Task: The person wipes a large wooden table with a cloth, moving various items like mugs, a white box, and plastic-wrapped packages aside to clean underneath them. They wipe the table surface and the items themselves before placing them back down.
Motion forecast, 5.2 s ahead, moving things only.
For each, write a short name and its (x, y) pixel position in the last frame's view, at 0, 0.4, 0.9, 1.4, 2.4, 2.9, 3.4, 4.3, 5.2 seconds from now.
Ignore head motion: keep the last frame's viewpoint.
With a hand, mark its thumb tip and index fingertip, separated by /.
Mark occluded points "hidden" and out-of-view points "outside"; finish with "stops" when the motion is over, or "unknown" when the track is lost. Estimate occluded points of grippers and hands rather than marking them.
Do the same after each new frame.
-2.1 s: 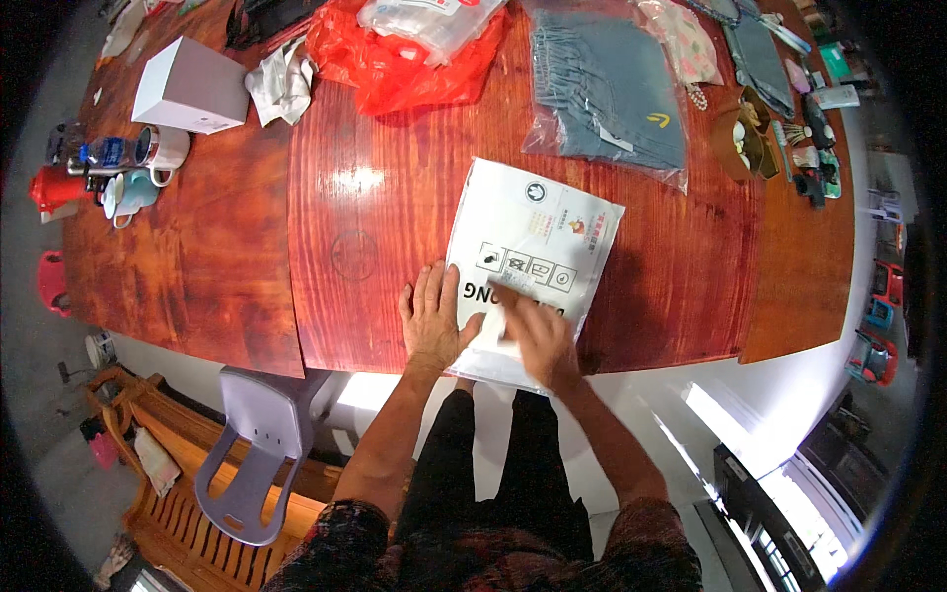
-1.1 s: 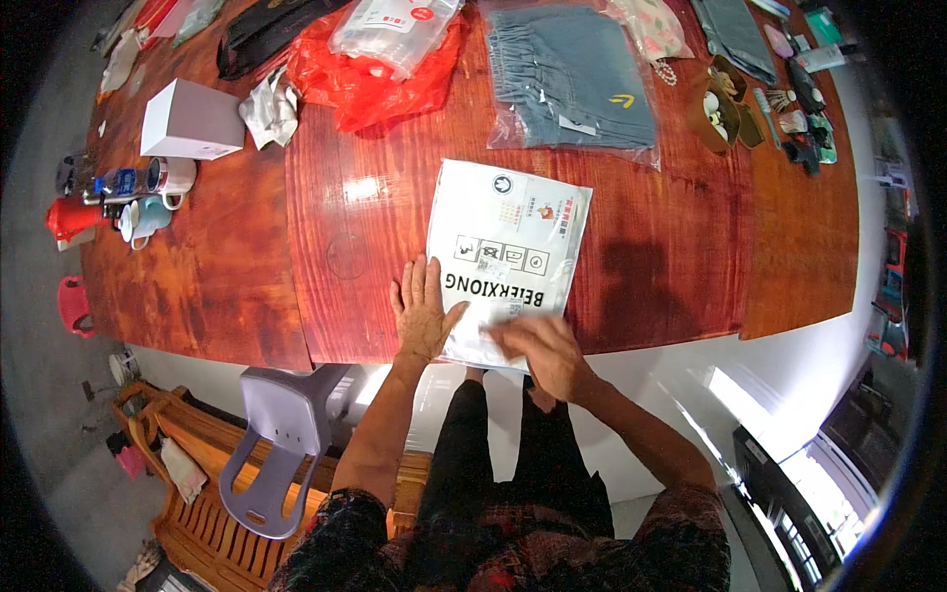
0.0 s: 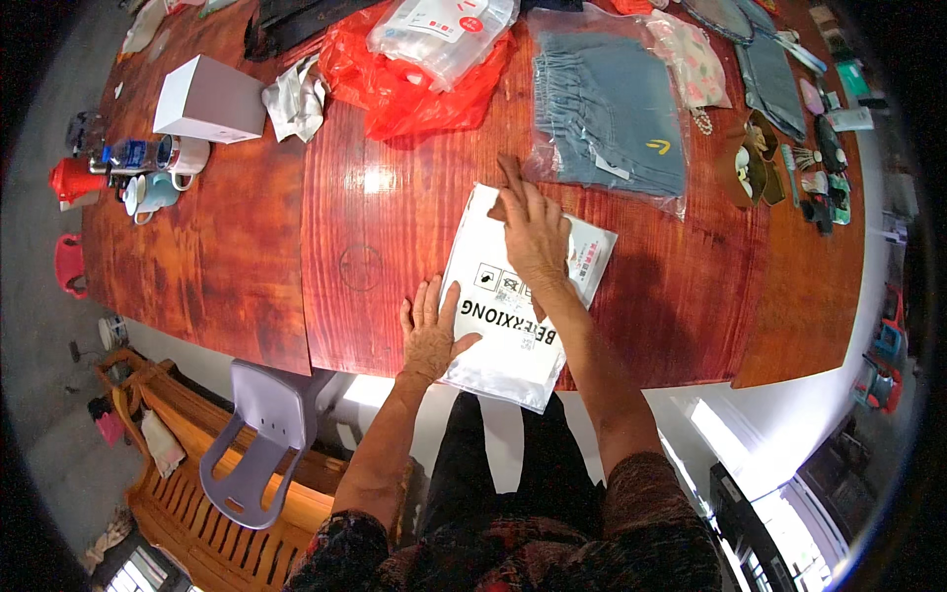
white BEIERXIONG plastic package: (521, 296) (527, 308) (469, 279) (462, 276) (463, 282) (475, 283) (472, 286) (474, 281) (462, 279)
brown wiping cloth: (511, 192) (561, 273) (602, 304) (511, 313) (521, 251) (470, 283) (466, 295) (460, 303) (574, 349)
left hand: (482, 337)/(451, 286) (472, 336)/(443, 300) (400, 327)/(396, 322) (497, 358)/(455, 293) (496, 355)/(452, 293) (429, 328)/(383, 292) (435, 330)/(388, 293) (417, 324)/(383, 290) (421, 322)/(372, 288)
right hand: (506, 227)/(503, 187) (541, 234)/(542, 208) (604, 312)/(601, 288) (496, 328)/(491, 297) (523, 251)/(535, 221) (433, 265)/(418, 226) (434, 256)/(437, 235) (440, 309)/(440, 287) (564, 342)/(573, 323)

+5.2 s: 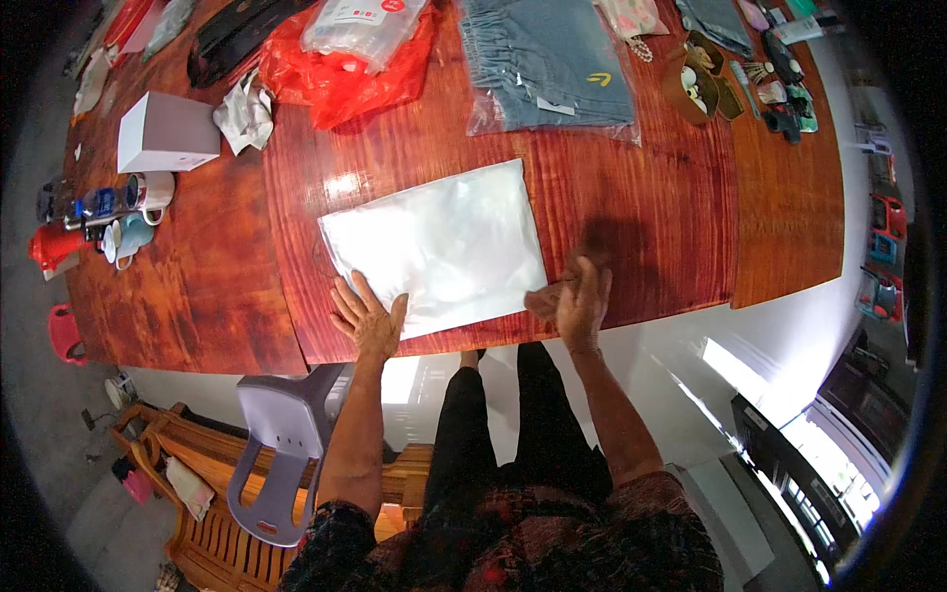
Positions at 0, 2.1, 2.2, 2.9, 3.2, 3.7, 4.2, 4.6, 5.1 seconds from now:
white BEIERXIONG plastic package: (436, 249) hidden hidden (435, 236) (448, 251) (419, 256) (451, 240) stops
brown wiping cloth: (559, 293) (344, 241) (343, 238) (429, 285) (337, 259) (420, 240) (390, 249) (408, 332) (371, 284)
right hand: (548, 289)/(553, 267) (359, 235)/(343, 229) (355, 229)/(340, 223) (391, 332)/(374, 332) (357, 248)/(336, 247) (415, 193)/(402, 169) (416, 272)/(393, 260) (414, 355)/(409, 346) (393, 318)/(375, 307)

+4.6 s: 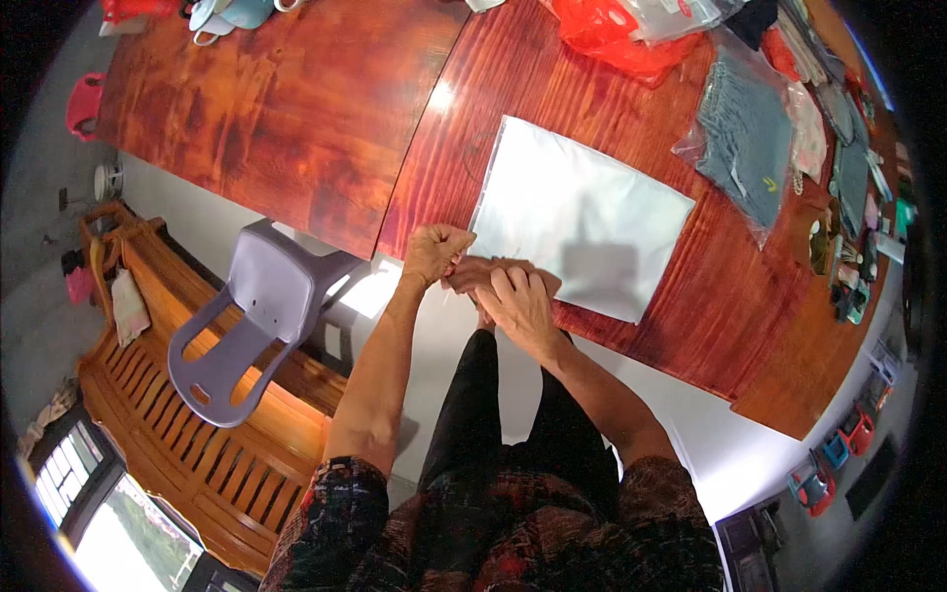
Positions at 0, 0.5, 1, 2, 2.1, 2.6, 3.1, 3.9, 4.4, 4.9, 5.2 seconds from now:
white BEIERXIONG plastic package: (574, 216) (583, 216) (568, 214) (559, 224) (556, 227) (583, 231) (577, 234) (604, 248) (615, 281) (689, 240) (570, 204)
brown wiping cloth: (496, 275) (502, 211) (608, 288) (630, 258) (617, 286) (679, 204) (634, 295) (616, 269) (644, 276) (690, 260) (618, 274)
left hand: (470, 237)/(465, 248) (470, 229)/(465, 241) (462, 235)/(457, 241) (550, 254)/(513, 173) (547, 254)/(513, 173) (611, 229)/(598, 153) (626, 218)/(645, 178) (642, 236)/(642, 219) (646, 294)/(660, 284) (606, 308)/(636, 323) (492, 291)/(506, 285)
right hand: (487, 301)/(491, 290) (502, 256)/(496, 235) (612, 305)/(619, 283) (633, 265)/(655, 245) (623, 301)/(639, 279) (662, 231)/(685, 207) (635, 328)/(639, 302) (603, 281)/(613, 271) (621, 311)/(643, 280) (655, 295)/(690, 286) (610, 307)/(613, 296)

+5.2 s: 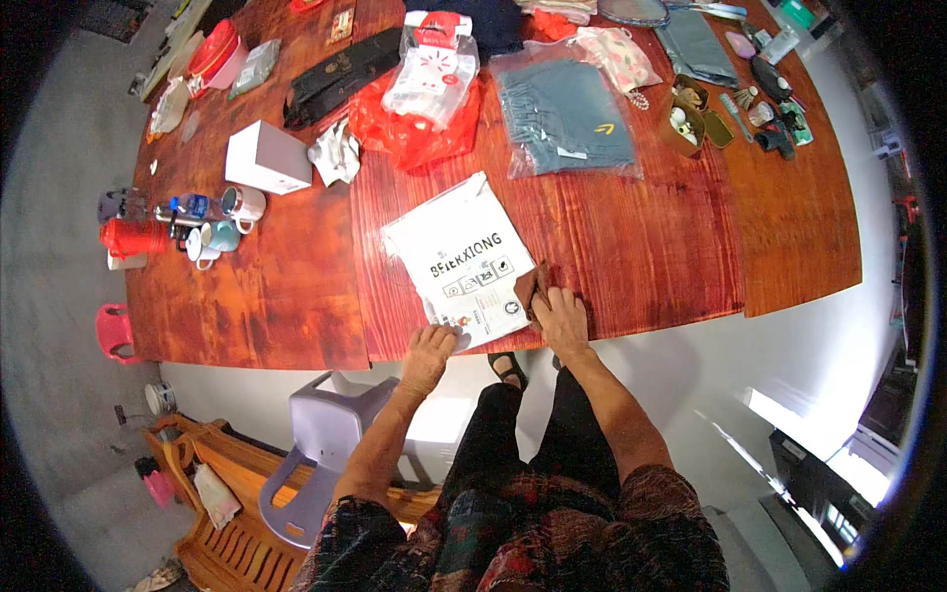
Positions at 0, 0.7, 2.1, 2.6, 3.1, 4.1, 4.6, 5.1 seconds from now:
white BEIERXIONG plastic package: (465, 263) (466, 271) (483, 274) (475, 275) (463, 267) (473, 270) (463, 272) (473, 272)
brown wiping cloth: (531, 286) (492, 286) (421, 216) (466, 202) (459, 264) (504, 373) (517, 238) (558, 358)
left hand: (448, 347)/(454, 338) (519, 331)/(481, 299) (528, 330)/(496, 297) (524, 328)/(490, 295) (412, 260)/(427, 259) (469, 300)/(434, 260) (469, 318)/(429, 263) (470, 309)/(424, 264)
right hand: (542, 312)/(538, 303) (508, 294)/(497, 275) (426, 234)/(413, 219) (474, 226)/(466, 199) (467, 284)/(451, 274) (513, 383)/(503, 374) (519, 261)/(521, 237) (565, 355)/(558, 337)

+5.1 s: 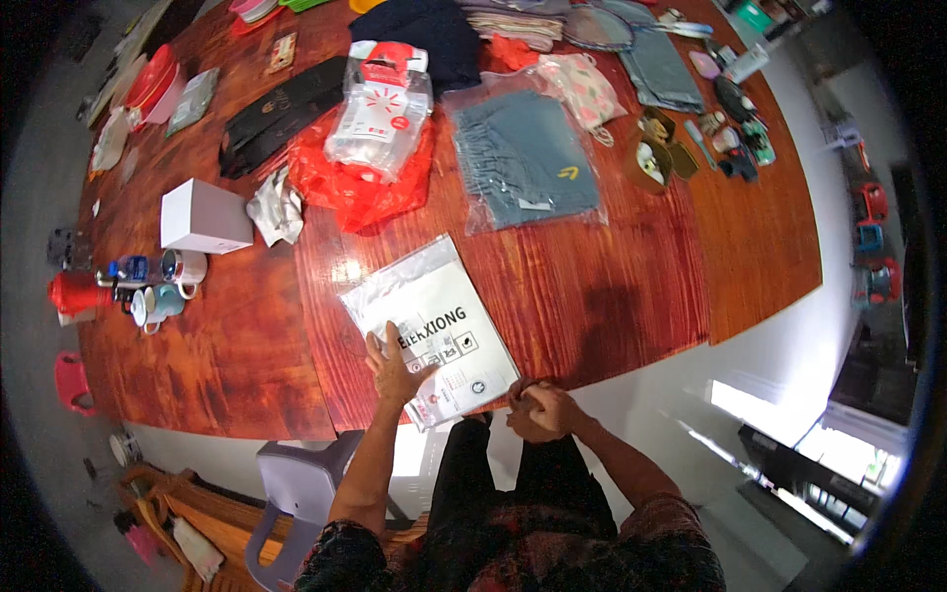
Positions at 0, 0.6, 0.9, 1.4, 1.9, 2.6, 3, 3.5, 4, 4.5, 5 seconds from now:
white BEIERXIONG plastic package: (432, 333) (429, 341) (400, 294) (340, 183) (351, 184) stops
brown wiping cloth: (525, 411) (515, 354) (516, 348) (514, 346) (511, 341) (589, 330) (536, 306) (555, 229) (513, 262) (544, 203) (491, 183)
blue denim garment in clear bag: (525, 154) (525, 154) (525, 154) (525, 154) (525, 154) (505, 249) (531, 265) (522, 280) (524, 269) stops
left hand: (431, 369)/(379, 327) (404, 364)/(392, 354) (366, 314)/(353, 300) (301, 185)/(291, 174) (455, 212)/(442, 203) (467, 352)/(459, 351) (525, 339)/(480, 291) (538, 355)/(491, 299) (500, 313)/(438, 279) stops
right hand: (533, 409)/(524, 390) (516, 343)/(515, 321) (514, 342)/(511, 318) (520, 342)/(515, 319) (514, 343)/(511, 320) (595, 325)/(584, 306) (544, 342)/(539, 314) (561, 245)/(557, 228) (511, 289)/(499, 277) (538, 229)/(532, 214) (493, 202)/(478, 182)

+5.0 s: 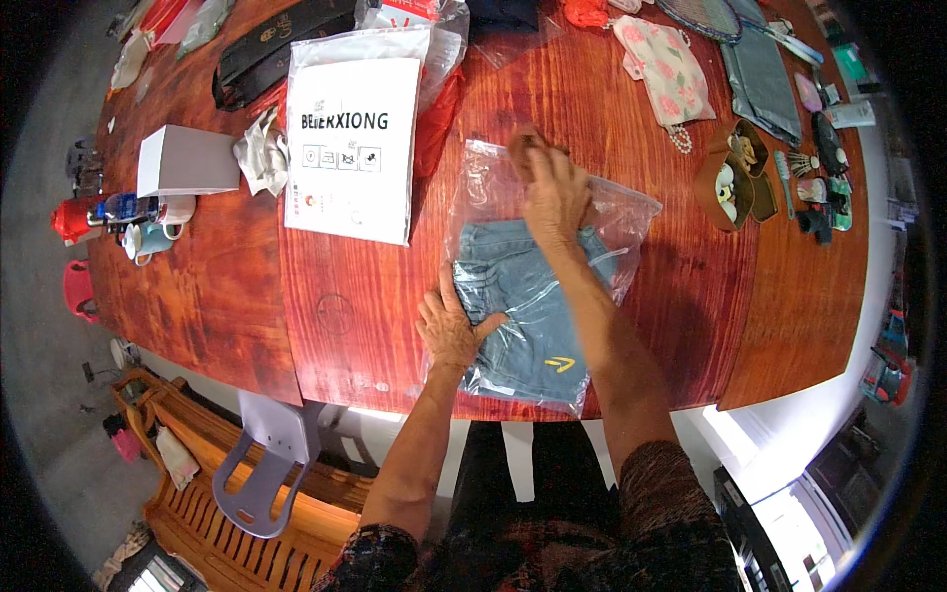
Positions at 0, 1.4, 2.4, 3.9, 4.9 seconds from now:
brown wiping cloth: (533, 160) (577, 274) (575, 347) (571, 366) (490, 366)
left hand: (508, 321)/(438, 266) (501, 319)/(431, 262) (500, 314)/(434, 257) (473, 290)/(461, 289) (468, 286)/(456, 285)
right hand: (530, 184)/(516, 156) (587, 290)/(581, 265) (555, 392)/(547, 378) (535, 408)/(526, 394) (490, 398)/(474, 382)

